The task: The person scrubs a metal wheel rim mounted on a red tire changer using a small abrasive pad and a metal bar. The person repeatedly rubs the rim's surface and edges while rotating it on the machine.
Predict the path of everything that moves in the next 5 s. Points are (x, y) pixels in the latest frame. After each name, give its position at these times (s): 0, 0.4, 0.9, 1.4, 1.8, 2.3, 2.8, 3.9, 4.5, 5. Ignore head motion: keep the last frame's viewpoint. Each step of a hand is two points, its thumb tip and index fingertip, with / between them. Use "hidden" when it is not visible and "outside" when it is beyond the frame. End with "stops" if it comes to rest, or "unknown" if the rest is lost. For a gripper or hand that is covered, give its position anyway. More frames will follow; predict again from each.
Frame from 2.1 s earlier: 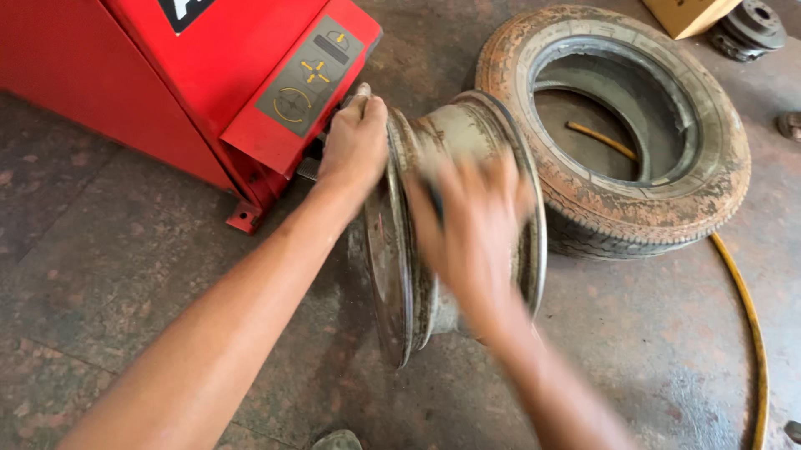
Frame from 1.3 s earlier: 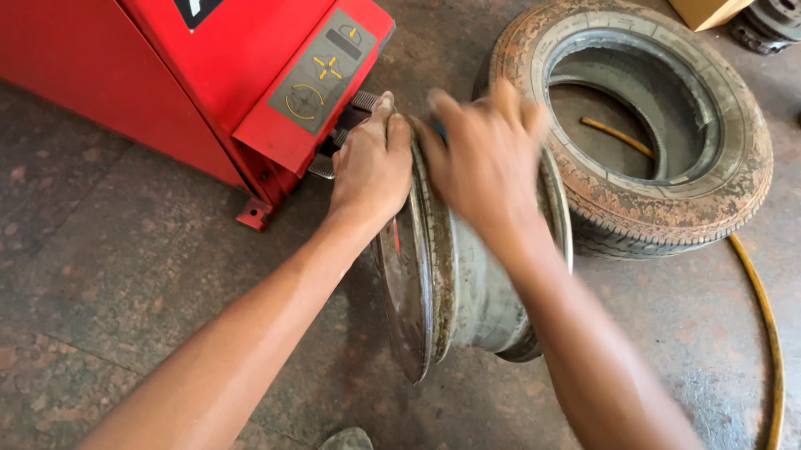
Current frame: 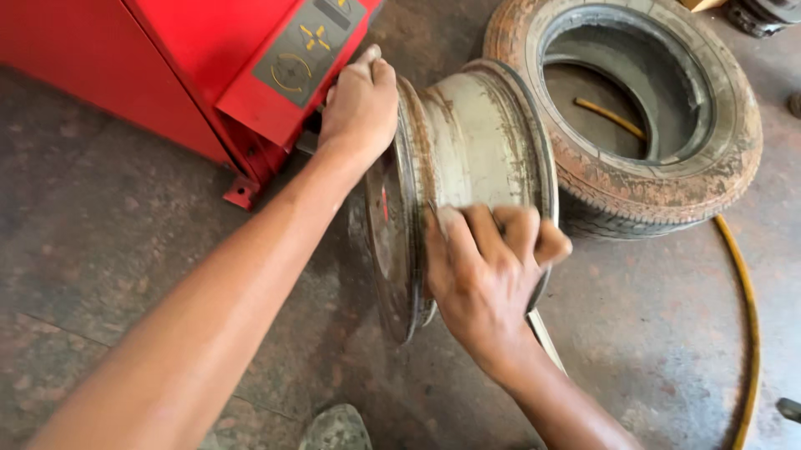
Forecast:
metal wheel rim: (461, 198) (460, 206) (460, 208) (466, 195) (462, 202) (468, 217) (471, 209) (474, 243) (458, 229) (459, 210)
small brown and blue abrasive pad: hidden hidden hidden hidden hidden (429, 101) (415, 74) (418, 114) (430, 130) hidden
left hand: (382, 61)/(375, 50) (381, 74)/(376, 62) (380, 84)/(377, 72) (381, 55)/(380, 52) (380, 58)/(380, 55) (387, 70)/(385, 61) (388, 71)/(390, 66) (391, 126)/(366, 120) (372, 92)/(362, 75) (372, 90)/(362, 76)
right hand: (425, 197)/(443, 205) (430, 206)/(445, 213) (417, 223)/(429, 216) (431, 202)/(448, 211) (429, 171)/(448, 171) (416, 101)/(423, 97) (406, 70)/(414, 53) (398, 115)/(411, 109) (404, 119)/(422, 105) (425, 214)/(439, 213)

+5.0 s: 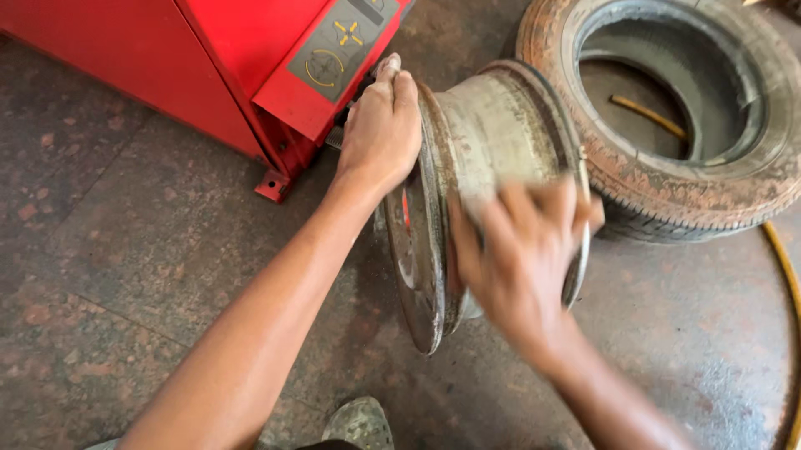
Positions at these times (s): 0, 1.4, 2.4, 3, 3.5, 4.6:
metal wheel rim: (483, 202) (477, 210) (472, 184) (472, 183) (469, 184) (472, 206)
left hand: (401, 73)/(390, 58) (389, 65)/(385, 53) (374, 32)/(395, 56) (380, 29)/(381, 35) (380, 30)/(382, 24) (385, 73)/(385, 50)
right hand: (451, 204)/(466, 204) (427, 73)/(420, 54) (420, 155)/(419, 108) (415, 223)/(426, 144) (406, 256)/(426, 168) (409, 261)/(430, 148)

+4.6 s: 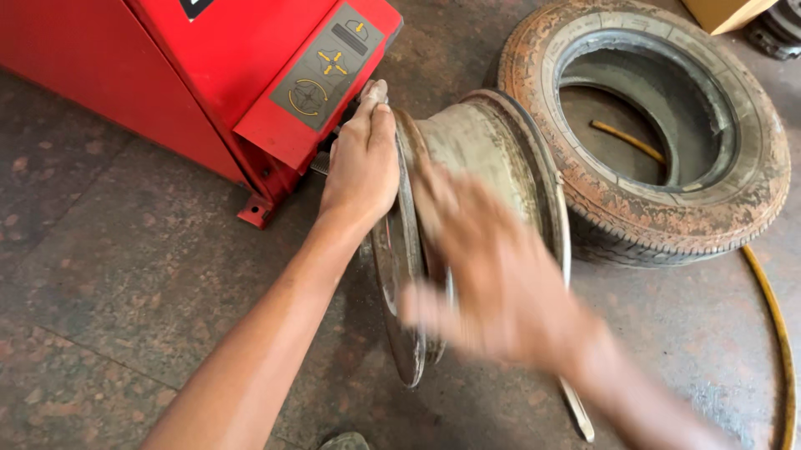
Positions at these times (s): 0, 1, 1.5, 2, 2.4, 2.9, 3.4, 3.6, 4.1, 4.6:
metal wheel rim: (468, 231) (470, 212) (469, 200) (482, 270) (505, 219) (496, 221) (500, 215) (494, 213) stops
left hand: (379, 105)/(379, 83) (380, 65)/(386, 74) (425, 280)/(424, 281) (424, 152)/(440, 192) (455, 119)/(467, 118) (435, 96)/(428, 82) (434, 87)/(427, 71) (432, 81)/(428, 65) (434, 82)/(428, 65) (434, 75)/(429, 60)
right hand: (402, 292)/(423, 178) (403, 307)/(429, 204) (417, 60)/(413, 77) (446, 235)/(459, 205) (456, 283)/(469, 207) (460, 134)/(462, 95) (460, 208)/(461, 155) (468, 129)/(462, 92) (461, 127)/(464, 111) (459, 182)/(460, 144)

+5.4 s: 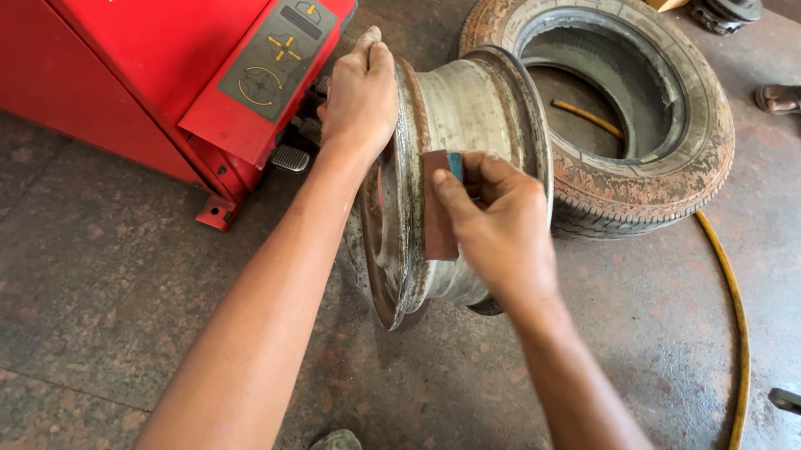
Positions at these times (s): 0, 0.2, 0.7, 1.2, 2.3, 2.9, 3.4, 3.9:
small brown and blue abrasive pad: (442, 200) (447, 168) (437, 104) (444, 143) (444, 142) (451, 183) (429, 90) (443, 147)
left hand: (381, 44)/(373, 27) (379, 45)/(370, 28) (382, 54)/(373, 31) (388, 62)/(379, 40) (385, 64)/(378, 43) (383, 62)/(376, 40) (383, 69)/(378, 47) (384, 77)/(379, 54)
right hand: (444, 171)/(443, 169) (430, 155)/(441, 169) (417, 92)/(439, 94) (424, 125)/(448, 114) (416, 121)/(432, 120) (423, 152)/(442, 144) (410, 96)/(424, 88) (413, 131)/(423, 116)

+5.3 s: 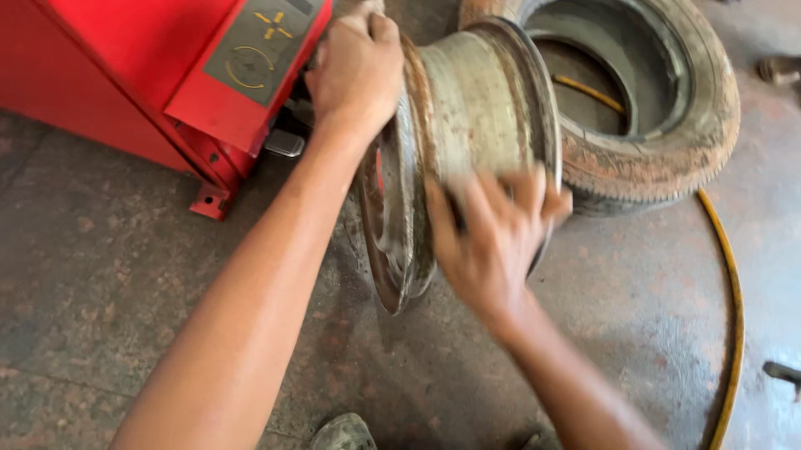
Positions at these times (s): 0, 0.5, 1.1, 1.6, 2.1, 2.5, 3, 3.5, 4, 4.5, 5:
metal wheel rim: (457, 160) (456, 155) (454, 160) (449, 150) (455, 155) (450, 157) (446, 152) (454, 139) (455, 139) (453, 155) (456, 140)
small brown and blue abrasive pad: (454, 210) (448, 114) (443, 111) (446, 100) (449, 90) (430, 60) (433, 116) (436, 170) (447, 132) (428, 30) (440, 224)
left hand: (383, 13)/(383, 8) outside/(376, 7) outside outside (395, 10)/outside (383, 12)/outside (376, 15)/outside outside outside (376, 2)/outside outside
right hand: (424, 161)/(443, 168) (427, 118)/(448, 125) (427, 119)/(446, 129) (437, 146)/(454, 150) (425, 94)/(443, 102) (418, 93)/(432, 91) (425, 145)/(437, 140) (434, 146)/(440, 138) (420, 95)/(432, 87) (417, 45)/(425, 37) (426, 180)/(435, 175)

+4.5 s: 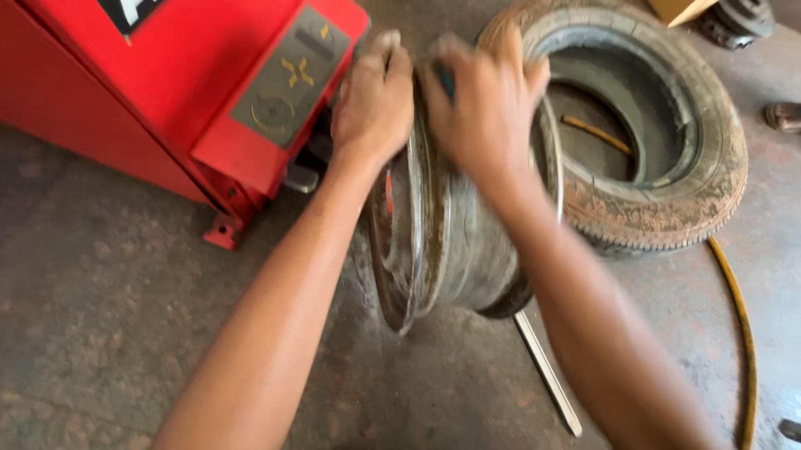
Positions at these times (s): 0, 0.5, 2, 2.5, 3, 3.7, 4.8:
metal wheel rim: (463, 194) (467, 179) (466, 220) (462, 213) (459, 208) stops
small brown and blue abrasive pad: (444, 81) (450, 263) (448, 115) (466, 145) (450, 108) (434, 162) (425, 71)
left hand: (396, 53)/(388, 37) (403, 47)/(392, 27) (408, 127)/(395, 83) (416, 118)/(403, 75) (409, 117)/(403, 75) (404, 92)/(399, 59) (400, 104)/(397, 63)
right hand: (433, 95)/(441, 87) (437, 220)/(447, 216) (433, 121)/(448, 108) (437, 142)/(445, 131) (428, 101)/(438, 89) (458, 196)/(430, 146) (432, 83)/(419, 62)

